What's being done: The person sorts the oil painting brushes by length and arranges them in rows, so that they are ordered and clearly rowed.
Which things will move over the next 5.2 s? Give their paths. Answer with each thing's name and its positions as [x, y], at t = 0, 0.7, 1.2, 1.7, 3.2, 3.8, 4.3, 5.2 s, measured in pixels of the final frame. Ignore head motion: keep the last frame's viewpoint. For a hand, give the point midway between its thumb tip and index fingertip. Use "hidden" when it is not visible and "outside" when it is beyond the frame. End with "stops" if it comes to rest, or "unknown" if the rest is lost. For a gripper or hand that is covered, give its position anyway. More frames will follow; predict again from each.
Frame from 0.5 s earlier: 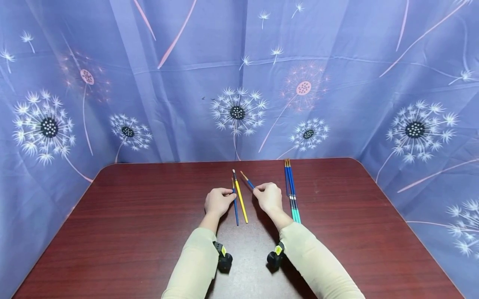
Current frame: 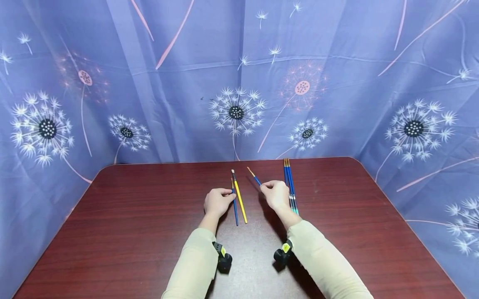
thin blue paintbrush: [260, 185] [278, 179] [288, 178] stops
right hand: [265, 186] [280, 180] [290, 177] [298, 175] [298, 173] [298, 174] [298, 175] [290, 170]

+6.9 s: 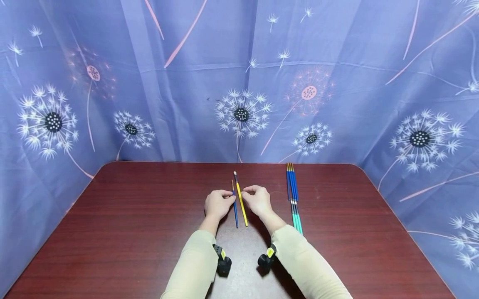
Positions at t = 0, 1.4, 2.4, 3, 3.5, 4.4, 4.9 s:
yellow paintbrush: [241, 199] [244, 196] [259, 192] [274, 195] [288, 198] [305, 213] [308, 224]
right hand: [245, 191] [245, 195] [260, 190] [275, 194] [290, 197] [309, 212] [310, 222]

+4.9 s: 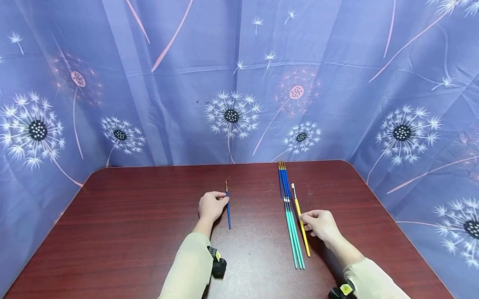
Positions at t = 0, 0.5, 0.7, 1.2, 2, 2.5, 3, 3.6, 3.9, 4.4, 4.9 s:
yellow paintbrush: [301, 220] [302, 226] [302, 228] [302, 229] stops
thin blue paintbrush: [228, 204] [228, 204] [228, 204] [228, 204] [229, 203] [226, 200] [225, 198] [232, 197] [239, 195] [248, 193] [257, 188]
left hand: [230, 195] [230, 195] [230, 195] [230, 195] [231, 195] [231, 196] [229, 193] [236, 189] [242, 187] [250, 184] [259, 181]
right hand: [303, 218] [304, 226] stops

